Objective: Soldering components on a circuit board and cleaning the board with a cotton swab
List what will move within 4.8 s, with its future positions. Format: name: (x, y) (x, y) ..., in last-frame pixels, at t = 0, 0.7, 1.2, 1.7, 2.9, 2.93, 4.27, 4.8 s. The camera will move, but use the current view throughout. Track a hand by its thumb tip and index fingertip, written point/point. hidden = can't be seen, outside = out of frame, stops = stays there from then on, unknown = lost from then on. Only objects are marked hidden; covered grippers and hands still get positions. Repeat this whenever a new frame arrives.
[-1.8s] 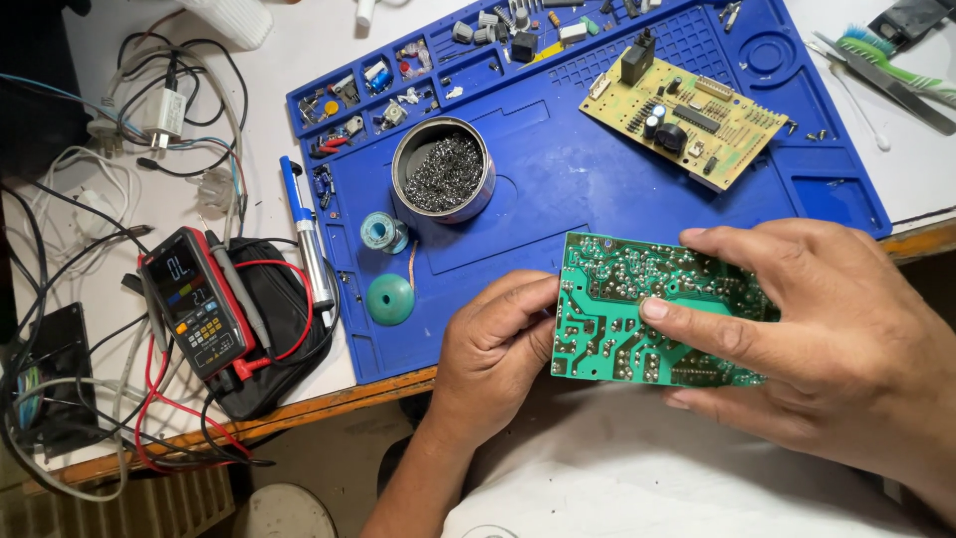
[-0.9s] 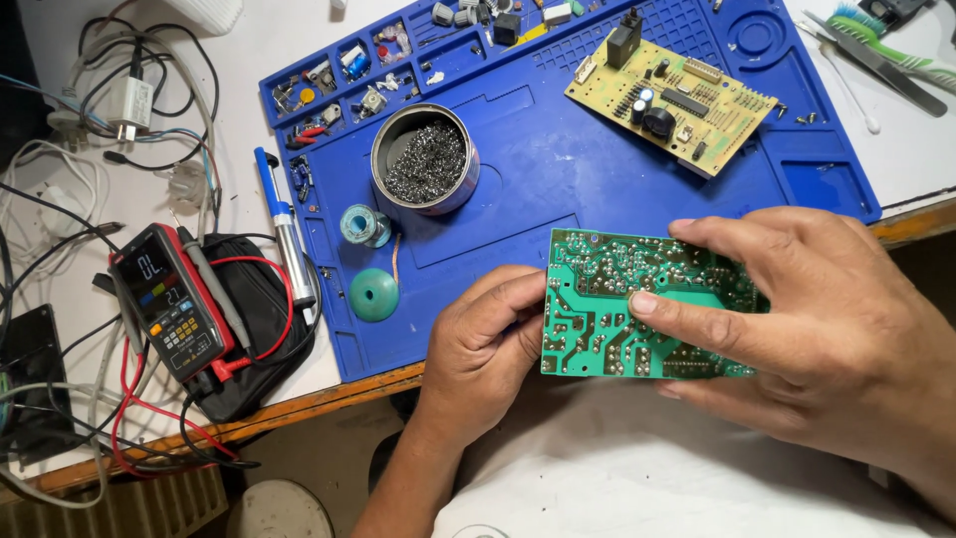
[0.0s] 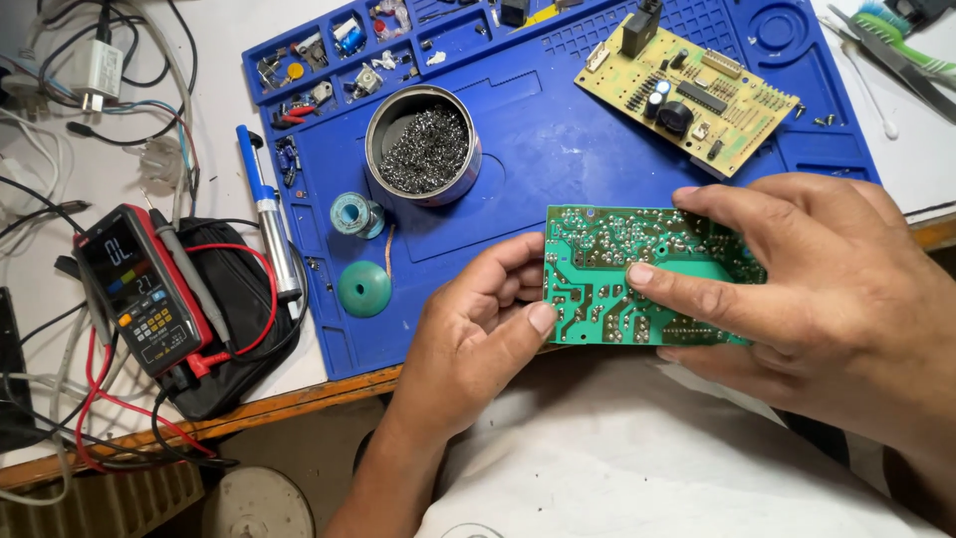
green circuit board with display: (672, 276) (643, 271) (657, 261) (590, 243) (576, 307) (576, 309) (620, 263) (629, 261)
small light-blue solder wire spool: (356, 215) (356, 215) (356, 215) (356, 215) (356, 215) (356, 215) (505, 135) (518, 117)
left hand: (544, 307)/(561, 239) (526, 308)/(561, 252) (547, 306)/(571, 247) (530, 284)/(568, 252) (474, 325)/(520, 262) (471, 326)/(517, 255) (519, 306)/(544, 263) (526, 302)/(551, 257)
right hand: (663, 362)/(638, 281) (678, 364)/(644, 241) (602, 74)/outside (293, 8)/outside (380, 218)/(345, 169) (362, 221)/(330, 178) (526, 142)/(525, 120) (563, 116)/(565, 105)

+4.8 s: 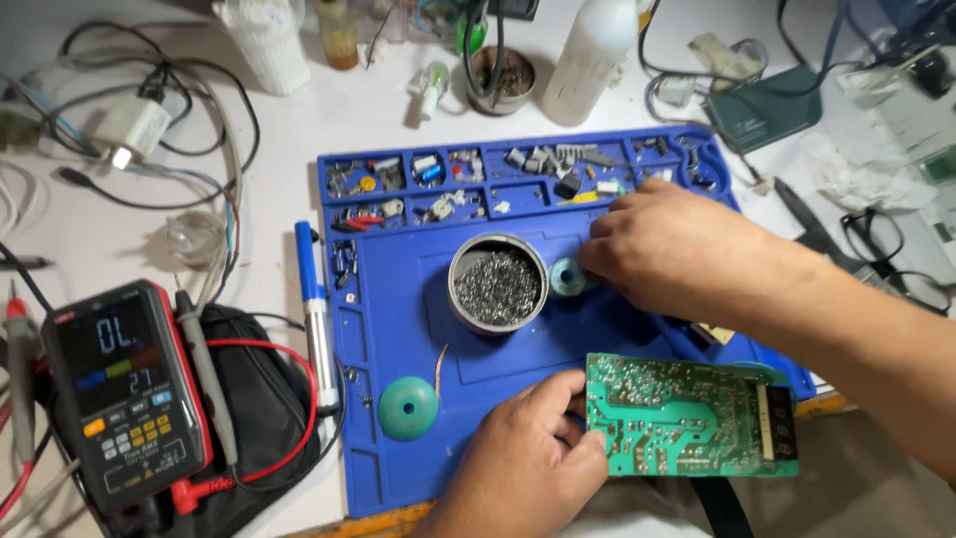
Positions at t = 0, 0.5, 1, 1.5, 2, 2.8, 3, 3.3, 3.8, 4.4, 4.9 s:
green circuit board with display: (690, 418) (688, 408) (685, 400) (683, 405) (691, 412) (689, 411) (690, 410) stops
yellow and blue soldering iron: hidden outside (767, 52) (777, 244) (763, 290) (741, 292) (738, 292) (741, 296) (740, 295) (734, 297) (782, 364)
right hand: (605, 284)/(604, 275) outside unknown

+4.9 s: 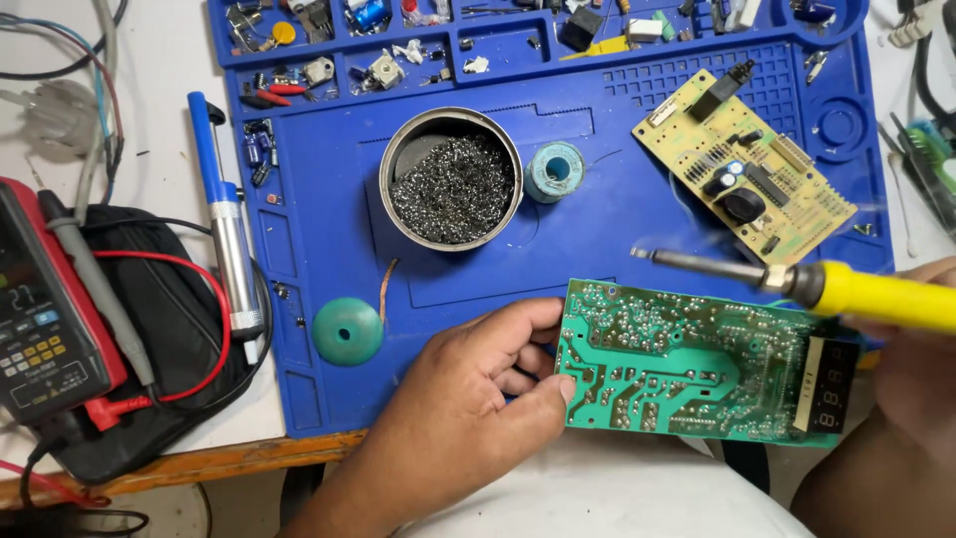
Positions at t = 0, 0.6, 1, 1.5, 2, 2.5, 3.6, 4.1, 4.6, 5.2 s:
yellow and blue soldering iron: (866, 294) (810, 370) (804, 369) (811, 371) (807, 378) (810, 372) (806, 379) (810, 379) (875, 173) (818, 210)
right hand: (938, 311)/(910, 303) (851, 395)/(856, 416) (840, 369)/(850, 394) (854, 376)/(851, 410) (927, 371)/(849, 413) (888, 389)/(848, 406) (937, 387)/(862, 389) (928, 396)/(867, 381) outside outside/(945, 221)

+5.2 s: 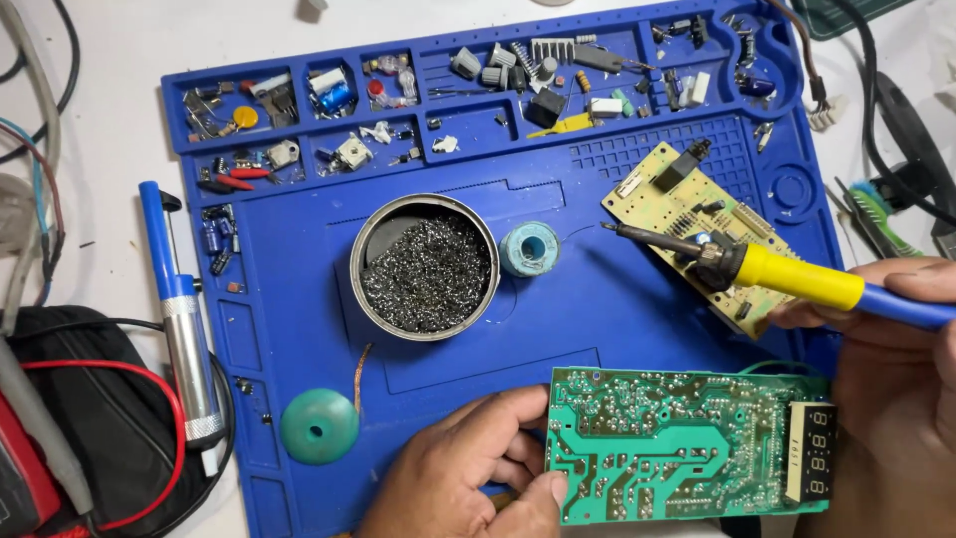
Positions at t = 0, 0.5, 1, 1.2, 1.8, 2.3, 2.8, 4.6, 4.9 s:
yellow and blue soldering iron: (780, 273) (776, 276) (775, 274) (780, 274) (827, 424) (806, 423) (810, 418) (832, 402) (794, 399)
left hand: (555, 486)/(578, 401) (556, 488)/(575, 403) (557, 491)/(578, 402) (558, 492)/(577, 408) (554, 488)/(581, 415) (548, 492)/(574, 411) (549, 491)/(574, 413) stops
right hand: outside/(896, 284) (932, 322)/(889, 278) (923, 313)/(881, 277) (928, 316)/(890, 276) (915, 451)/(893, 461) (899, 443)/(853, 443) (870, 410)/(856, 427) (923, 399)/(885, 383) (901, 433)/(880, 413)

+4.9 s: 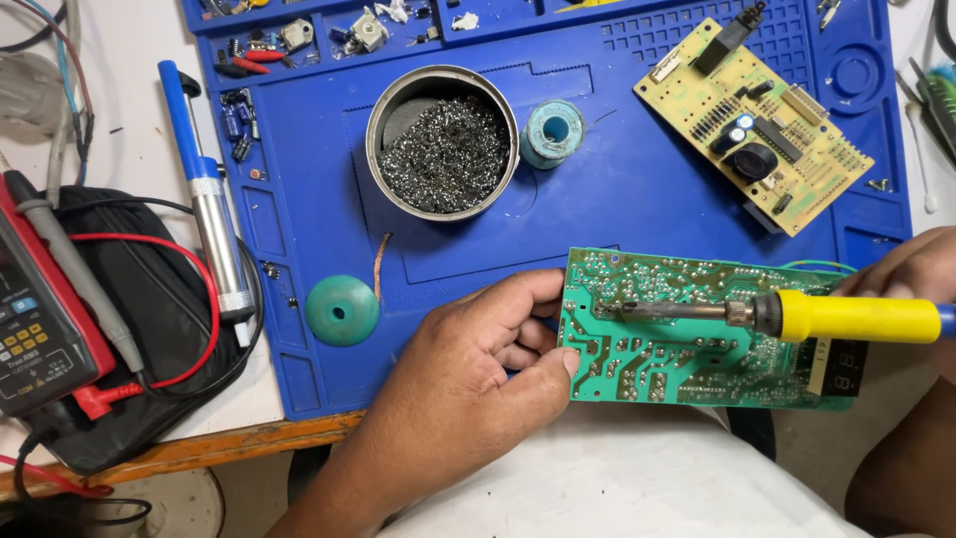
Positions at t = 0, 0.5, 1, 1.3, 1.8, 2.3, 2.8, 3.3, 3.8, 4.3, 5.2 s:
green circuit board with display: (711, 330) (713, 329) (715, 327) (719, 328) (721, 335) (719, 327) (719, 327) (721, 327) (694, 315) stops
yellow and blue soldering iron: (831, 317) (869, 303) (863, 325) (890, 257) (863, 109) (824, 154) (819, 156) (829, 161) (889, 340) (828, 334) (818, 339)
left hand: (568, 367)/(598, 301) (566, 363)/(597, 301) (570, 360)/(600, 291) (568, 357)/(599, 288) (571, 366)/(603, 307) (570, 368)/(597, 295) (571, 370)/(598, 299) (579, 368)/(606, 301) (558, 353)/(590, 292) stops
right hand: (947, 347)/(925, 330) (949, 302)/(917, 285) (922, 337)/(900, 310) (900, 368)/(881, 273) outside outside/(955, 149) outside/(945, 148) outside (945, 345)/(924, 323) (929, 324)/(884, 355) (940, 334)/(869, 360)

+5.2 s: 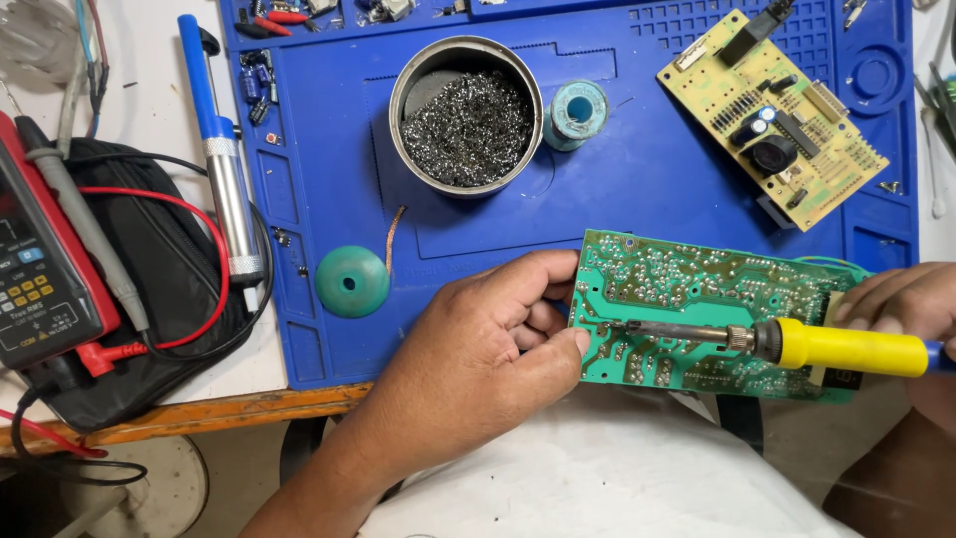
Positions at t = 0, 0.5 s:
yellow and blue soldering iron: (826, 347) (845, 341)
right hand: (952, 347)/(875, 370) (952, 360)/(910, 353)

